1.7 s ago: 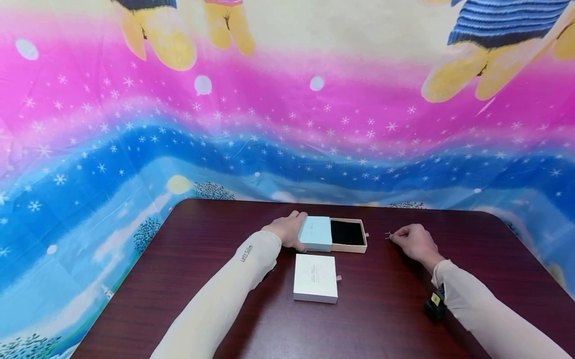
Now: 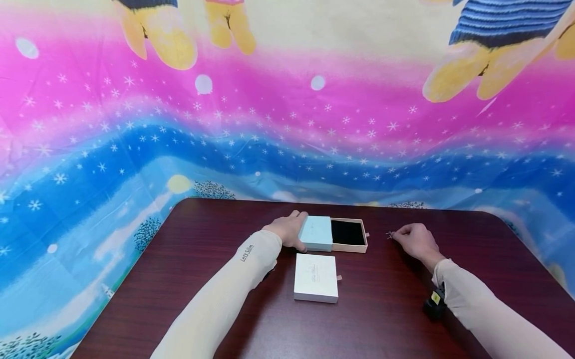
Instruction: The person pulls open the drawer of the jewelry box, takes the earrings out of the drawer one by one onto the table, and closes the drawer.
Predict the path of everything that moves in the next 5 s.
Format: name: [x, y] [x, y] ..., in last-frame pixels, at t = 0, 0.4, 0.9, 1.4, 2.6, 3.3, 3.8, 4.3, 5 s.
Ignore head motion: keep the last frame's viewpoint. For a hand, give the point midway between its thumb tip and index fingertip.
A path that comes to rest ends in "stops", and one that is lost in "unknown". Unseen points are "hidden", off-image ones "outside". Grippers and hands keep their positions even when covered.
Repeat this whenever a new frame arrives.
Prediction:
right hand: [398, 237] [401, 232] [400, 229] [393, 229] [383, 235] [377, 238] [374, 237] stops

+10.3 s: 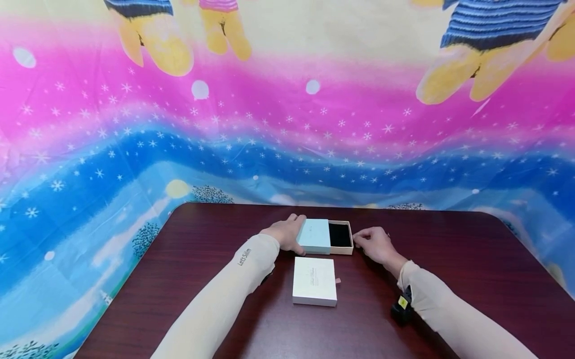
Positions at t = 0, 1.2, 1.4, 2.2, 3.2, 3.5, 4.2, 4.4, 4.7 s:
right hand: [357, 239] [352, 238] [352, 238] [349, 239] [344, 239] stops

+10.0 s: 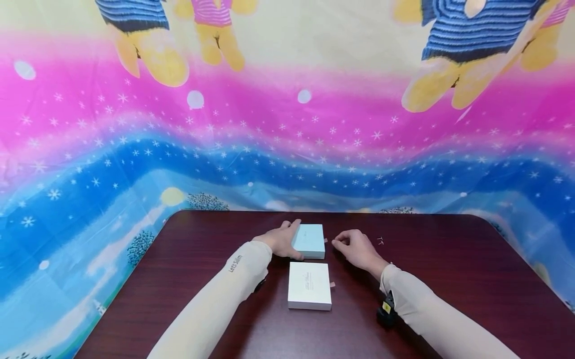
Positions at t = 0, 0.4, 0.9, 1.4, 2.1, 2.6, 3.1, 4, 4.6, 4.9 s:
left hand: [305, 237] [304, 237] [303, 237] [302, 237] [296, 233] [297, 237] [296, 239] [302, 254] [307, 266] [311, 276]
right hand: [336, 243] [336, 244] [337, 245] [339, 246] [340, 246] [341, 251] [342, 255] [341, 265] [341, 272] [340, 275]

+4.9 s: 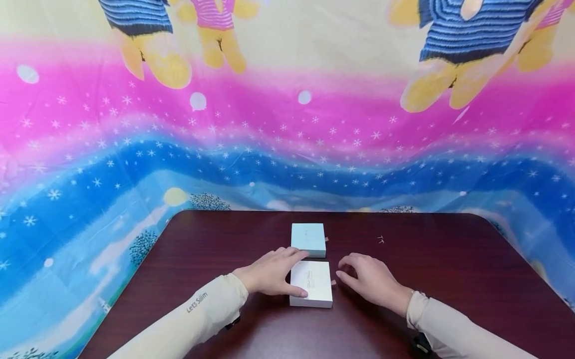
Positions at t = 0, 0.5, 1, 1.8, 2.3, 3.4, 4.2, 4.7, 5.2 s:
left hand: [312, 274] [310, 280] [307, 283] stops
right hand: [340, 273] [340, 278] [337, 281] [336, 286] stops

